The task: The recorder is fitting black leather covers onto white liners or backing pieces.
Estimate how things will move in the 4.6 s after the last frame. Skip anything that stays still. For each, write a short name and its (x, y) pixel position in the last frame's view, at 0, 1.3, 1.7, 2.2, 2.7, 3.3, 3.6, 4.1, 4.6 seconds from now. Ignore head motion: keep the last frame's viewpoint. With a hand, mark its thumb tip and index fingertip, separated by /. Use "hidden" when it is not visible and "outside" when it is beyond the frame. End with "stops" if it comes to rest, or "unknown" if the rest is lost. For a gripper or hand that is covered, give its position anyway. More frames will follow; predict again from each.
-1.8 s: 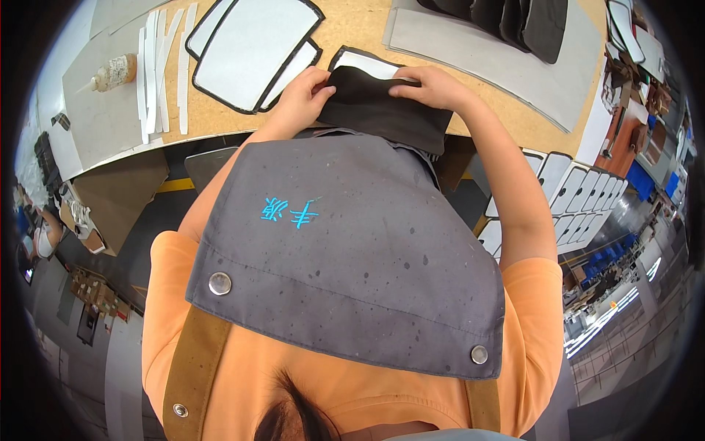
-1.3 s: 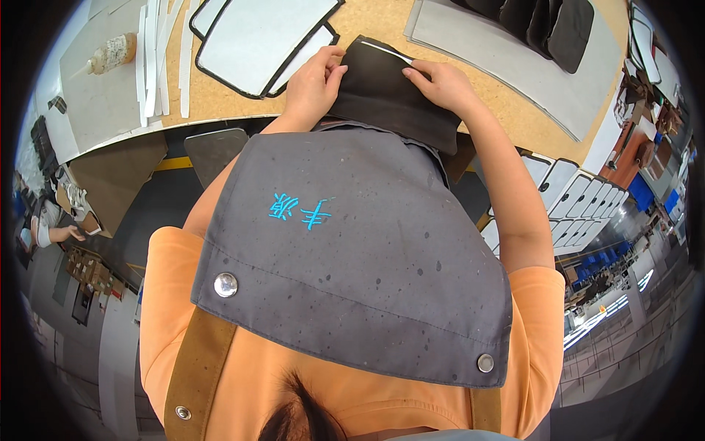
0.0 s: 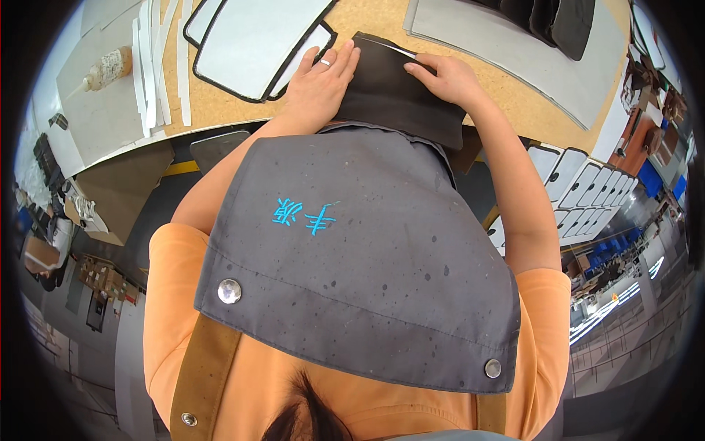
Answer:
left hand: (345, 75)/(354, 51) (386, 88)/(404, 62) (390, 92)/(410, 65) (420, 107)/(438, 85) (423, 107)/(444, 86) (423, 103)/(437, 87) (425, 101)/(439, 85) (421, 95)/(437, 84) (422, 92)/(439, 84)
right hand: (409, 67)/(414, 69) (456, 91)/(460, 99) (447, 91)/(450, 96) (461, 96)/(472, 101) (458, 82)/(457, 85) (460, 78)/(467, 76) (477, 79)/(479, 75) (441, 101)/(443, 91) (463, 106)/(464, 88)

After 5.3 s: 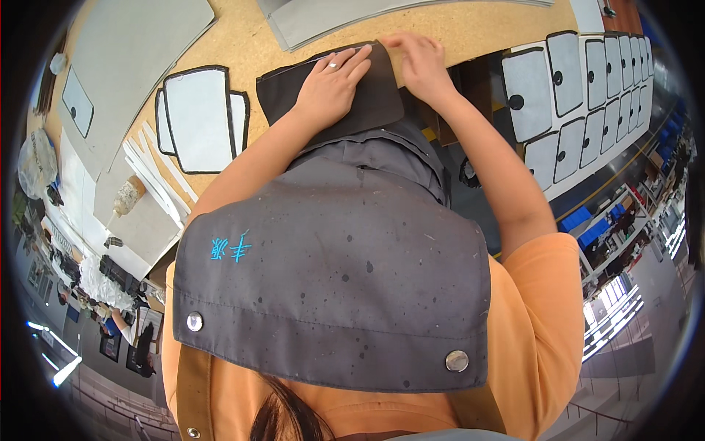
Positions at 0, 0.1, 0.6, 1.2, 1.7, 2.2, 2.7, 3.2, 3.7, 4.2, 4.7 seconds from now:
black leather cover: (333, 94) (332, 93) (330, 96) (338, 92) (329, 92) (332, 86) (271, 86) (243, 94) (250, 80) (271, 106) (274, 92)
white liner with black border: hidden hidden hidden hidden hidden hidden (265, 55) (215, 63) (220, 52) (215, 87) (216, 91)
left hand: (353, 83)/(366, 61) (352, 84)/(363, 61) (306, 101)/(305, 74) (316, 86)/(318, 65) (353, 75)/(363, 47) (364, 94)/(364, 64) (209, 104)/(207, 76) (180, 107)/(173, 87) (186, 96)/(176, 77) (196, 102)/(187, 75) (183, 96)/(184, 79)
right hand: (397, 59)/(387, 46) (398, 58)/(386, 42) (383, 69)/(372, 58) (398, 67)/(396, 51) (386, 65)/(377, 49) (377, 96)/(383, 114) (403, 30)/outside (352, 21)/(356, 9) (340, 30)/(331, 6) (340, 32)/(336, 15) (343, 38)/(346, 17)

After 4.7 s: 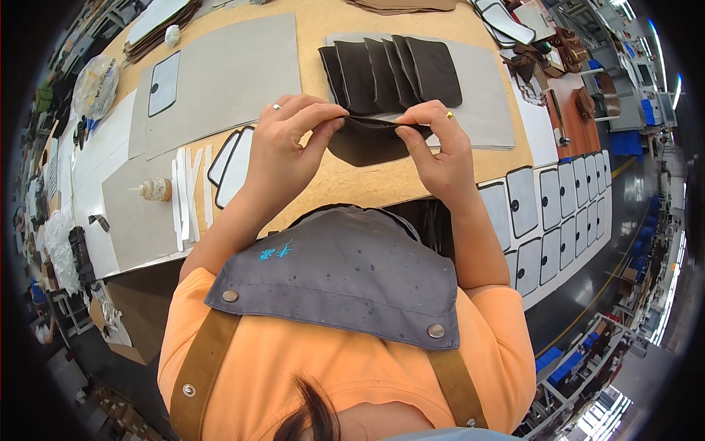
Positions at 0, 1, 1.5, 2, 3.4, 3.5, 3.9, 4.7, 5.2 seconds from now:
black leather cover: (371, 140) (358, 171) (358, 173) (352, 170) (379, 90) (378, 83) (353, 122) (355, 151) (358, 153)
left hand: (334, 121)/(339, 115) (342, 138)/(345, 135) (357, 154)/(361, 147) (371, 154)/(368, 145) (283, 119)/(275, 69) (296, 124)/(278, 72) (296, 119)/(306, 85) (311, 131)/(329, 110) (331, 129)/(339, 125)
right hand: (402, 130)/(405, 123) (388, 156)/(392, 145) (380, 161)/(386, 153) (377, 162)/(388, 154) (467, 122)/(457, 109) (464, 130)/(451, 109) (409, 155)/(419, 132) (394, 132)/(393, 129) (402, 136)/(401, 131)

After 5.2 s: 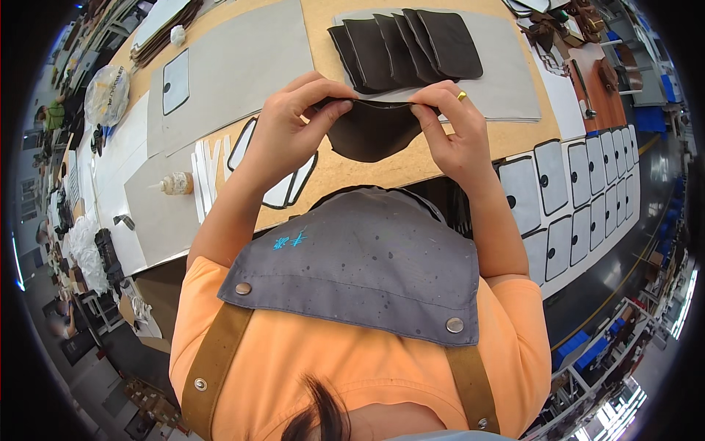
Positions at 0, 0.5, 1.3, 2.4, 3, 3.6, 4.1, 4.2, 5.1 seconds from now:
black leather cover: (372, 128) (369, 133) (366, 154) (347, 146) (352, 138) (350, 144) (374, 128) (413, 116) (461, 128)
left hand: (342, 105)/(350, 101) (345, 108)/(356, 104) (372, 125)/(378, 121) (369, 127)/(368, 116) (349, 103)/(351, 103) (366, 113)/(368, 107) (341, 60)/(357, 60) (335, 67)/(349, 66) (419, 179)/(425, 169)
right hand: (418, 107)/(417, 102) (419, 117)/(414, 108) (396, 140)/(401, 133) (398, 136)/(400, 124) (404, 123)/(407, 118) (387, 130)/(393, 126) (430, 99)/(427, 96) (439, 98)/(440, 93) (470, 157)/(474, 146)

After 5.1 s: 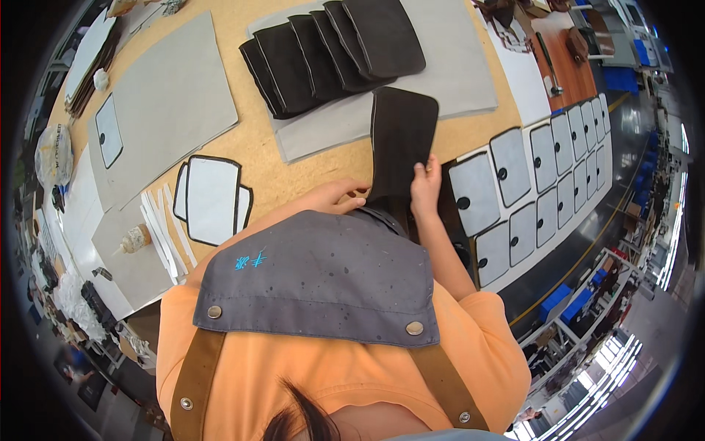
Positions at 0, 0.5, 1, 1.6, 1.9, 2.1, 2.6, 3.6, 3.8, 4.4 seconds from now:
black leather cover: (401, 141) (400, 39) (413, 25) (393, 43) stops
white liner with black border: (213, 200) (213, 200) (209, 203) (241, 217) (241, 204) (289, 163) (344, 180) (324, 172) (288, 179) (288, 179)
white liner with black border: (243, 206) (243, 206) (243, 206) (243, 206) (243, 206) (241, 184) (200, 204) stops
black leather cover with white back and black dot: (108, 131) (108, 131) (108, 131) (108, 131) (108, 131) (108, 131) (122, 124) (108, 141) (144, 205) (269, 226)
left hand: (360, 202)/(367, 186) (319, 190)/(321, 186) (251, 184)/(249, 179) (256, 198)/(255, 192) (211, 166)/(205, 159) (261, 199)/(260, 182) (132, 148)/(120, 157) (105, 159)/(100, 162) (171, 209)/(164, 205) (242, 193)/(241, 172)
right hand: (417, 161)/(422, 147) (425, 42)/(424, 29) (442, 51)/(453, 41) (275, 182)/(253, 179) (294, 166)/(280, 165) (340, 145)/(338, 134) (379, 168)/(383, 156) (352, 159)/(344, 134) (232, 214)/(231, 164) (307, 210)/(296, 198)

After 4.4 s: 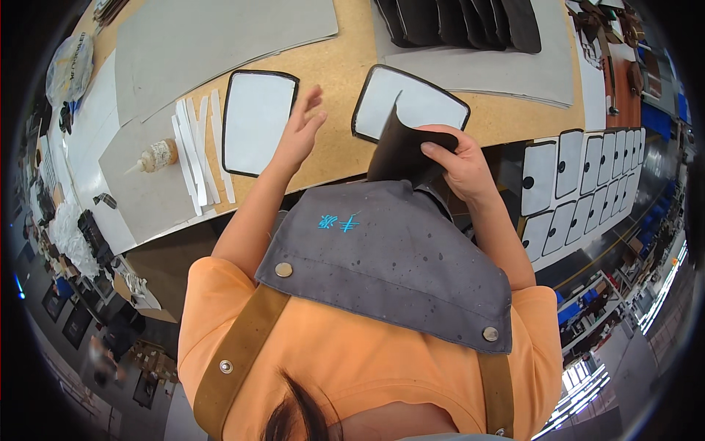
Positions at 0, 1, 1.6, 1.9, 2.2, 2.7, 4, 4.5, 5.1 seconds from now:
black leather cover with white back and black dot: (410, 149) (424, 118) (420, 112) (418, 112) (417, 112) (419, 112) (424, 110) stops
left hand: (325, 113)/(325, 90) (373, 92)/(371, 84) (372, 95)/(378, 83) (374, 97)/(379, 83) (376, 99)/(381, 82) (373, 101)/(383, 80) (392, 105)/(402, 81) (410, 124)/(423, 96) (422, 134)/(439, 109)
right hand: (424, 146)/(412, 129) (473, 134)/(470, 127) (468, 134)/(466, 128) (470, 135)/(468, 129) (472, 134)/(469, 130) (471, 134)/(467, 129) (462, 125)/(456, 125) (458, 124)/(452, 124) (455, 121)/(449, 123)

